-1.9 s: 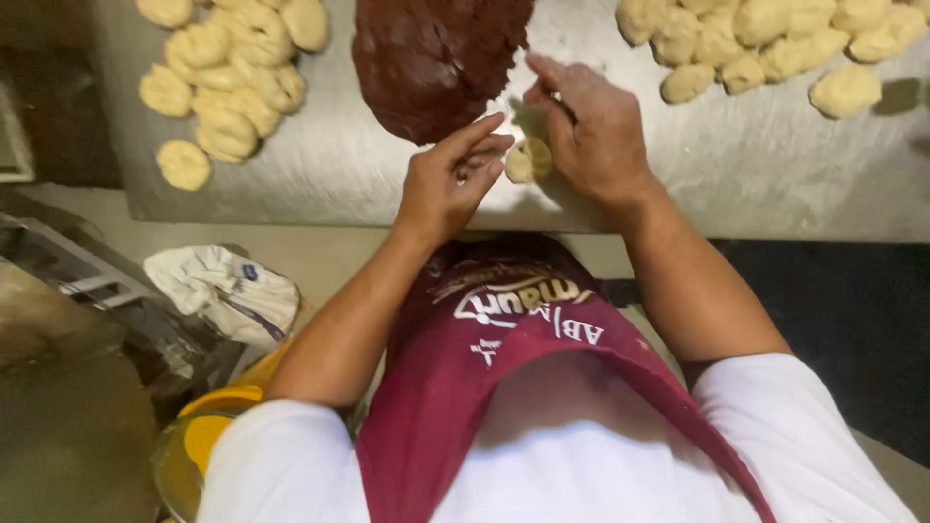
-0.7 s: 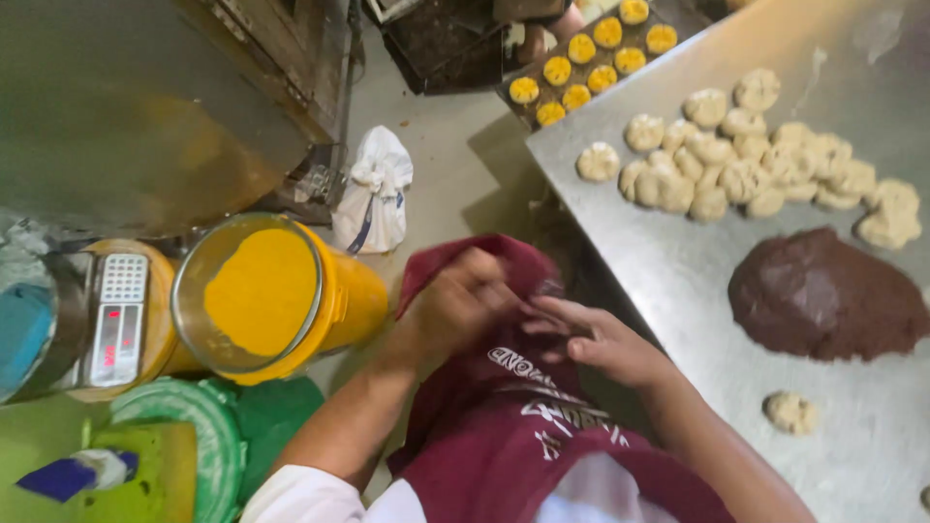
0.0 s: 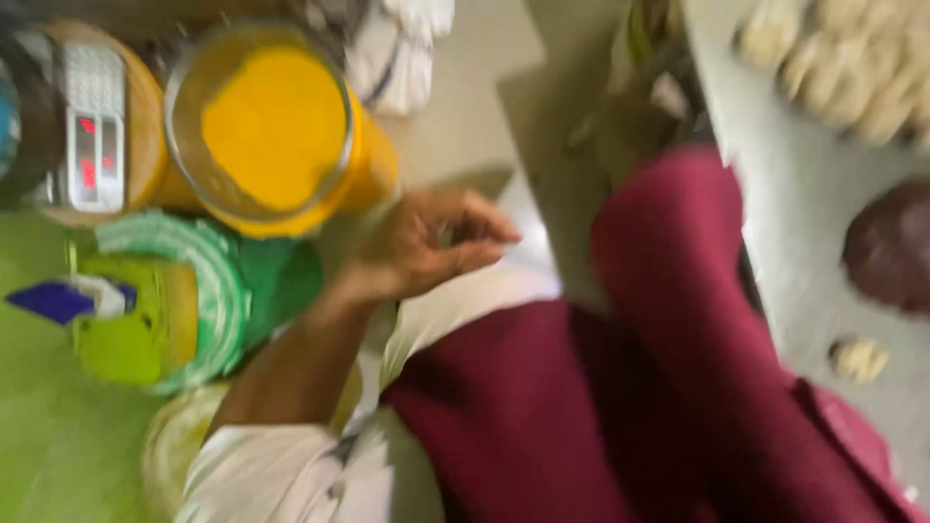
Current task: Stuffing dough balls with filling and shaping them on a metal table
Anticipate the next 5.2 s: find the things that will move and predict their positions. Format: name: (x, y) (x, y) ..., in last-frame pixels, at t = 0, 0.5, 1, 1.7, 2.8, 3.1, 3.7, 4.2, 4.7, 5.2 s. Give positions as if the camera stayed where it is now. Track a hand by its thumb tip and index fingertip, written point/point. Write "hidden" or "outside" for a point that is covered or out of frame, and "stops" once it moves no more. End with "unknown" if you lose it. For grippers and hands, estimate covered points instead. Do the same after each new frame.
pale dough ball: (857, 357) (857, 357) (857, 357) hidden hidden (885, 355) outside stops
pale dough ball: hidden hidden hidden hidden hidden hidden hidden outside outside (864, 307)
left hand: (505, 252)/(512, 231) (452, 191)/(461, 170) (495, 156)/(508, 138) (665, 263)/(674, 253) (801, 184)/(803, 190) (859, 202)/(860, 198) (881, 262)/(877, 248) (867, 227)/(888, 220) (918, 318)/(890, 313) (877, 314)/(880, 302)
right hand: (558, 321)/(526, 270) (415, 192)/(379, 132) (460, 161)/(404, 100) outside outside outside outside outside outside outside

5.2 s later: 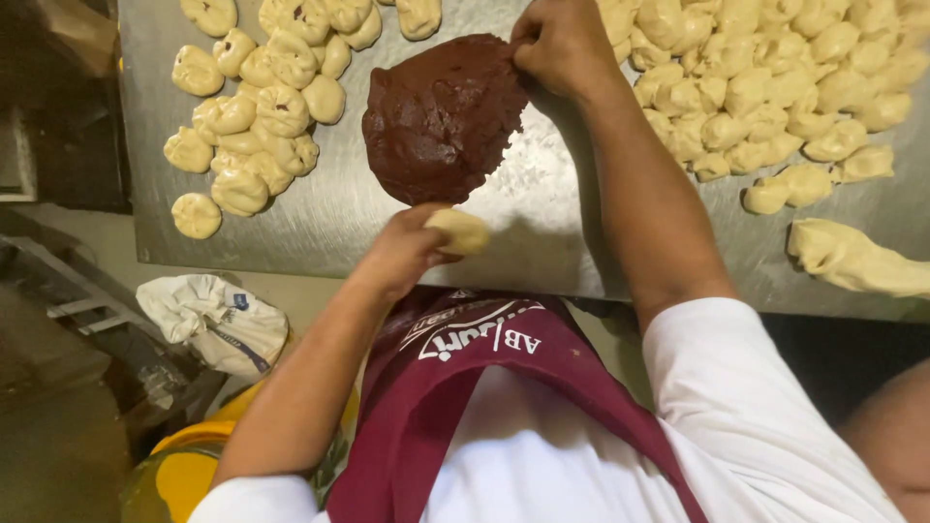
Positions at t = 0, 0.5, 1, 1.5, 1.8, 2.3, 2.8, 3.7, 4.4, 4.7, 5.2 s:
pale dough ball: (458, 230) (452, 176) (498, 217) (520, 203) (539, 216) (547, 225) (542, 230) (374, 56) stops
pale dough ball: hidden hidden hidden hidden hidden hidden hidden (592, 18) (565, 167) (554, 227) (438, 233)
pinch of brown filling: hidden hidden (474, 219) (519, 207) (539, 218) hidden hidden hidden hidden hidden hidden
left hand: (451, 243)/(459, 214) (419, 174)/(441, 169) (451, 248)/(472, 163) (510, 243)/(519, 177) (547, 240)/(547, 205) (543, 232)/(551, 218) (380, 259)/(391, 242) (272, 171)/(287, 162) (434, 252)/(444, 247) (537, 238)/(533, 229) (442, 229)/(443, 216)
right hand: (529, 55)/(513, 43) (442, 191)/(423, 156) (474, 241)/(480, 194) (534, 231)/(537, 194) (556, 227)/(557, 214) (561, 233)/(560, 184) (532, 199)/(535, 161) (584, 41)/(613, 0) (494, 170)/(506, 166) (551, 117)/(560, 77) unknown

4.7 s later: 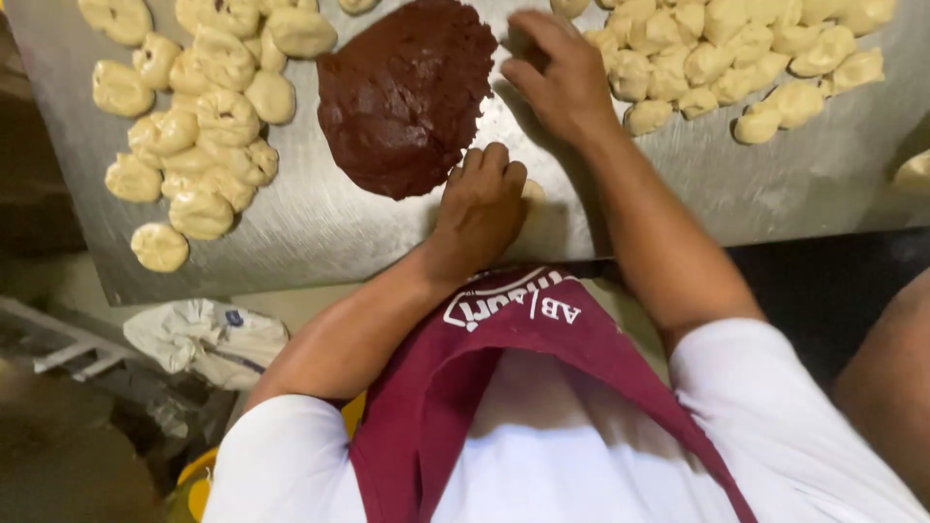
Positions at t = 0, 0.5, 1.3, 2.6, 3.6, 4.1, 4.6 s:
pale dough ball: (529, 192) (408, 216) (332, 215) (495, 220) (450, 247) (426, 261) (294, 207)
pale dough ball: hidden hidden hidden hidden hidden (566, 88) (514, 157)
pinch of brown filling: hidden hidden (316, 224) (495, 228) hidden hidden hidden
left hand: (513, 206)/(506, 198) (411, 215)/(409, 200) (320, 243)/(325, 199) (517, 256)/(487, 198) (450, 253)/(445, 248) (409, 262)/(405, 264) (384, 258)/(388, 249)

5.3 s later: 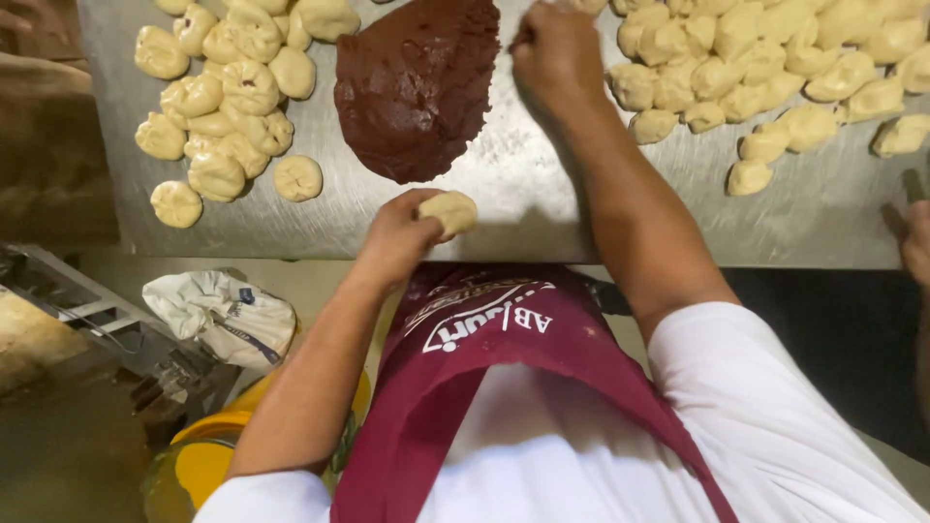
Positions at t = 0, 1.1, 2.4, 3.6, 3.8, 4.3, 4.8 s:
pale dough ball: (448, 214) (519, 228) (488, 250) (294, 118) stops
pale dough ball: hidden hidden hidden hidden (562, 205) (437, 182) (434, 157)
pinch of brown filling: hidden hidden hidden hidden hidden outside (435, 160)
left hand: (443, 223)/(446, 191) (515, 263)/(515, 219) (376, 354)/(379, 334) (519, 225)/(509, 217) (546, 211)/(542, 203) (443, 191)/(441, 172) (422, 168)/(443, 135)
right hand: (525, 45)/(519, 40) (530, 241)/(526, 229) (456, 293)/(473, 260) (486, 174)/(478, 146) (516, 64)/(491, 20) outside (463, 153)/(438, 104)

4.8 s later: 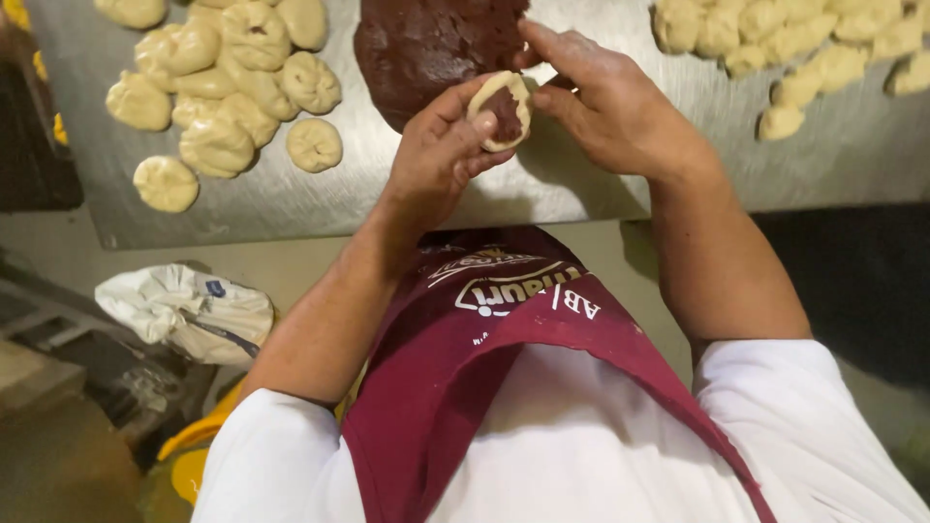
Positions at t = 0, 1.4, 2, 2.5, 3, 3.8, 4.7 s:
pale dough ball: (501, 110) (612, 160) (509, 27) outside outside hidden hidden
pale dough ball: hidden hidden hidden hidden (617, 74) (566, 124) (443, 162)
left hand: (494, 123)/(505, 85) (606, 174)/(612, 121) (521, 232)/(533, 208) (351, 175)/(354, 157) (373, 134)/(380, 114) (589, 122)/(561, 121) (422, 191)/(437, 170)
right hand: (532, 104)/(513, 46) (620, 162)/(616, 113) (576, 146)/(570, 123) outside (618, 61)/(626, 33) outside (467, 141)/(464, 121)

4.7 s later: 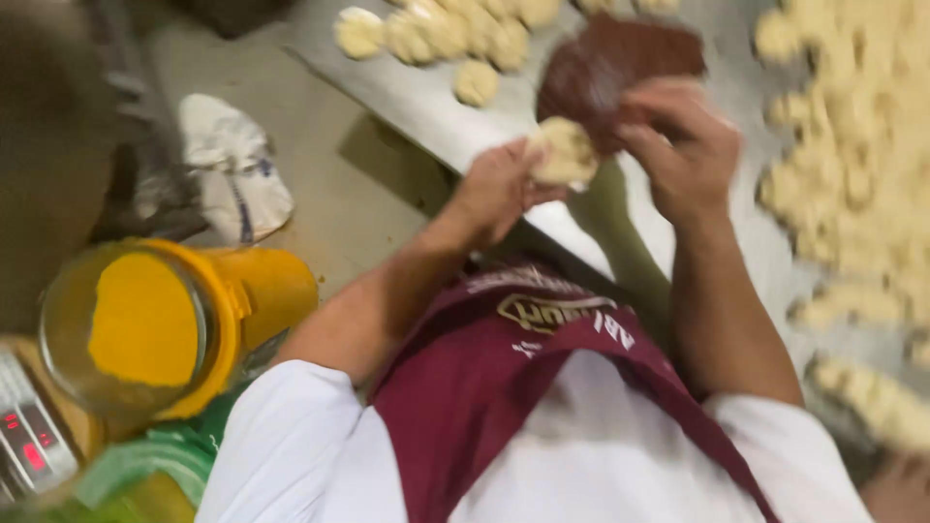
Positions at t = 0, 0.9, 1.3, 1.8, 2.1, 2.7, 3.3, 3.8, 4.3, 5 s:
pale dough ball: (561, 153) (624, 224) (623, 237) (629, 231) (623, 248) (445, 130) (431, 98) (422, 87) stops
pale dough ball: hidden hidden hidden hidden hidden hidden hidden hidden (608, 206) (527, 79)
pinch of brown filling: (628, 119) (643, 215) hidden hidden hidden hidden hidden hidden hidden hidden
left hand: (543, 148)/(559, 148) (628, 241)/(654, 203) (646, 235)/(650, 227) (624, 226)/(647, 169) (634, 228)/(622, 205) (422, 103)/(418, 65) (399, 64)/(395, 34) (552, 214)/(560, 208) (614, 204)/(595, 188) (515, 91)/(527, 76)
right hand: (618, 116)/(628, 100) (650, 234)/(662, 215) (664, 247)/(682, 200) (692, 180)/(693, 153) (727, 73)/(730, 61) outside (739, 154)/(755, 119) (623, 123)/(673, 78) (669, 87)/(692, 49) (748, 64)/(745, 56)

